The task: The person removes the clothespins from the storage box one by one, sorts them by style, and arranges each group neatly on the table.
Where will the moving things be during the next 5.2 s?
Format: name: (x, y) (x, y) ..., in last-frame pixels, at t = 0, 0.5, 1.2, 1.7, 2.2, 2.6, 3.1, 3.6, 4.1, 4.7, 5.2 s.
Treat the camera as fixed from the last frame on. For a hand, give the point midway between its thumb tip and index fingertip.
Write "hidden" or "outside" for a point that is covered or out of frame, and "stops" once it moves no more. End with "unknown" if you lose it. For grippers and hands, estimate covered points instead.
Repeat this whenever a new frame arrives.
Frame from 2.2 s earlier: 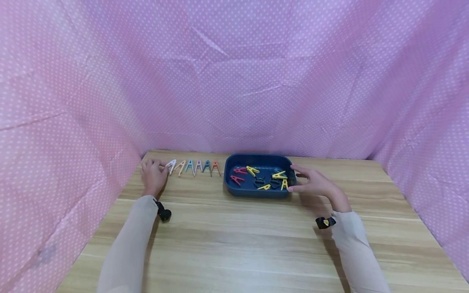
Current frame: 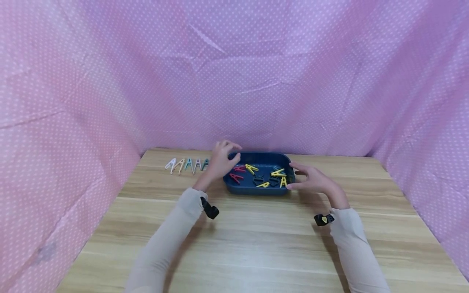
yellow clothespin: (251, 168) (251, 168) (251, 168) (253, 169) (253, 169) (254, 170) (253, 170) (252, 170) (254, 166) (244, 155) (220, 154)
left hand: (239, 153) (241, 170) (249, 170) (252, 171) (253, 171) (254, 172) (254, 172) (253, 171) (254, 168) (243, 156) (219, 155)

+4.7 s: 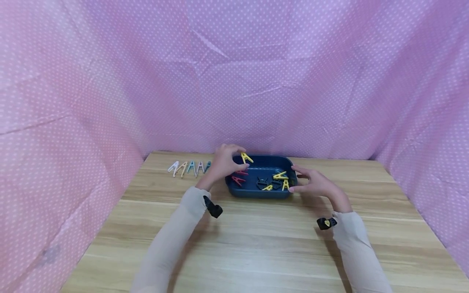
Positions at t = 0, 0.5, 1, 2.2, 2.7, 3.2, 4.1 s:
yellow clothespin: (246, 158) (222, 157) (214, 168) (216, 182) stops
left hand: (245, 159) (221, 158) (214, 169) (215, 185) (214, 187) (213, 186) (213, 179)

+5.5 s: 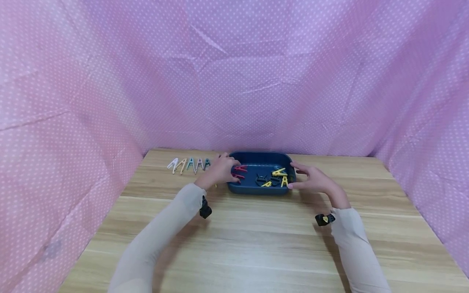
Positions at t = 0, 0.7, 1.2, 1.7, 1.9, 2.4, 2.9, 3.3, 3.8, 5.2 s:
red clothespin: (239, 177) hidden hidden (240, 170) (237, 169) (227, 160) (207, 158) (200, 166) (201, 173) (202, 178)
left hand: (239, 175) (243, 177) (243, 179) (241, 172) (237, 171) (226, 164) (207, 163) (200, 170) (196, 179) (197, 186)

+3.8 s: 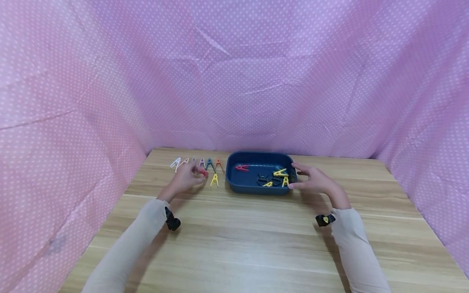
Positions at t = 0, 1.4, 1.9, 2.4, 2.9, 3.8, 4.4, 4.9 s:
left hand: (199, 178) (199, 185) (202, 187) (204, 186) (204, 181) (253, 164) (279, 169) (277, 171)

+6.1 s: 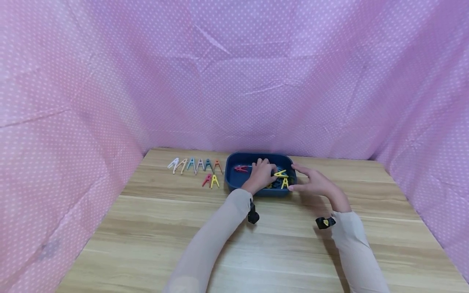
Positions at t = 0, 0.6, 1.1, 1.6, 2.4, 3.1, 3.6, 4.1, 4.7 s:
yellow clothespin: (280, 173) (277, 169) (274, 159) (250, 151) (201, 158) (192, 168) (196, 176) (200, 178) (200, 179)
left hand: (277, 176) (276, 172) (274, 161) (250, 153) (200, 159) (190, 171) (193, 174) (197, 176) (198, 178)

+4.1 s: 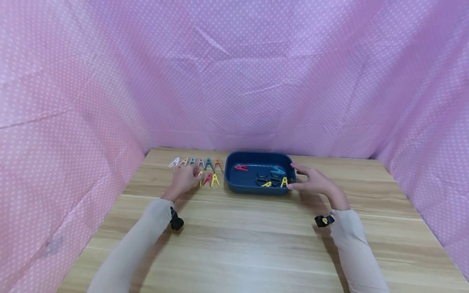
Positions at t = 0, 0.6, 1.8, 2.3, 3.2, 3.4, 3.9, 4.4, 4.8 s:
left hand: (198, 176) (198, 177) (200, 169) (221, 162) (246, 168) (247, 169) (245, 171) (244, 176) (243, 175)

